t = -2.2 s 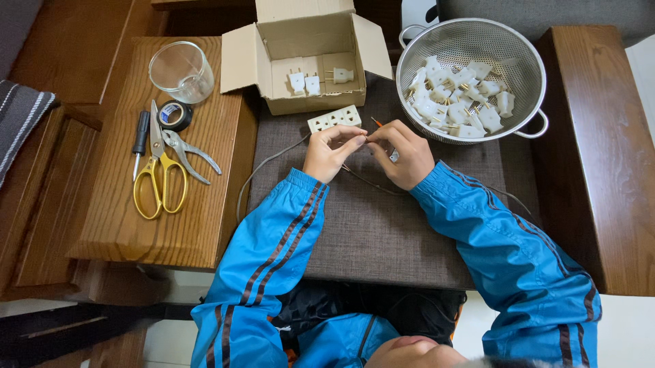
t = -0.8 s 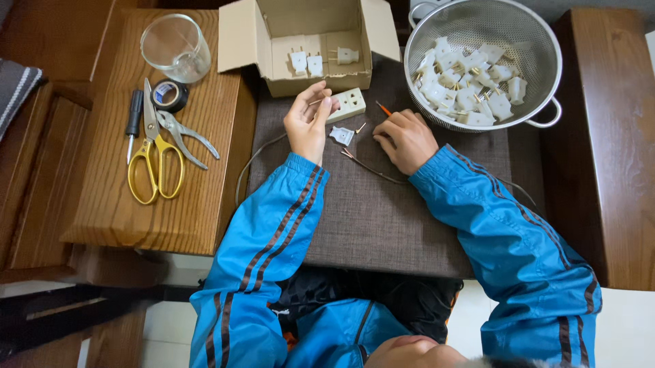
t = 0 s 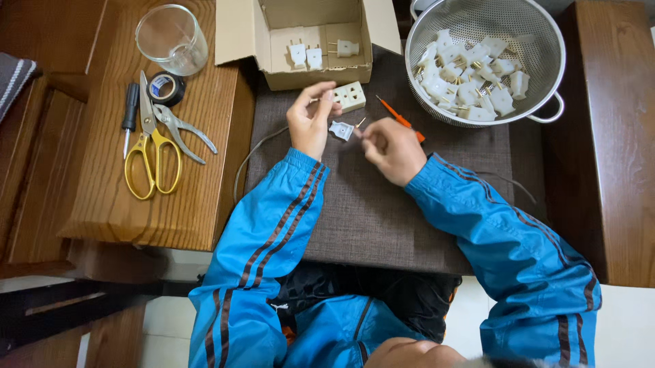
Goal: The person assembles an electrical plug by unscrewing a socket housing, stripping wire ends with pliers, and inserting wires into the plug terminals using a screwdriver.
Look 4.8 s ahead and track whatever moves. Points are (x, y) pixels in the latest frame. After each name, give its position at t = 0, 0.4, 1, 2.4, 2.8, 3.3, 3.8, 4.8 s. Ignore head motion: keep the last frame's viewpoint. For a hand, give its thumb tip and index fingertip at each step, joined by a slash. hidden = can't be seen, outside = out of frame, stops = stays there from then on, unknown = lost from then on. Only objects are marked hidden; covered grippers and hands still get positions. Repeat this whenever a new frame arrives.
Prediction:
grey-brown cord with stripped ends: (366, 144) (374, 143) (378, 165) (371, 161) stops
small brass plug pin: (314, 100) (371, 114) (373, 120) stops
left hand: (330, 92)/(332, 83) (373, 119)/(372, 110) (378, 128)/(379, 119) (369, 121)/(371, 113) stops
right hand: (365, 144)/(366, 135) (377, 126)/(380, 116) (379, 118)/(379, 113) (383, 117)/(384, 116) (382, 119)/(384, 120) (378, 125)/(377, 122) (382, 123)/(383, 127) (379, 121)/(380, 123)

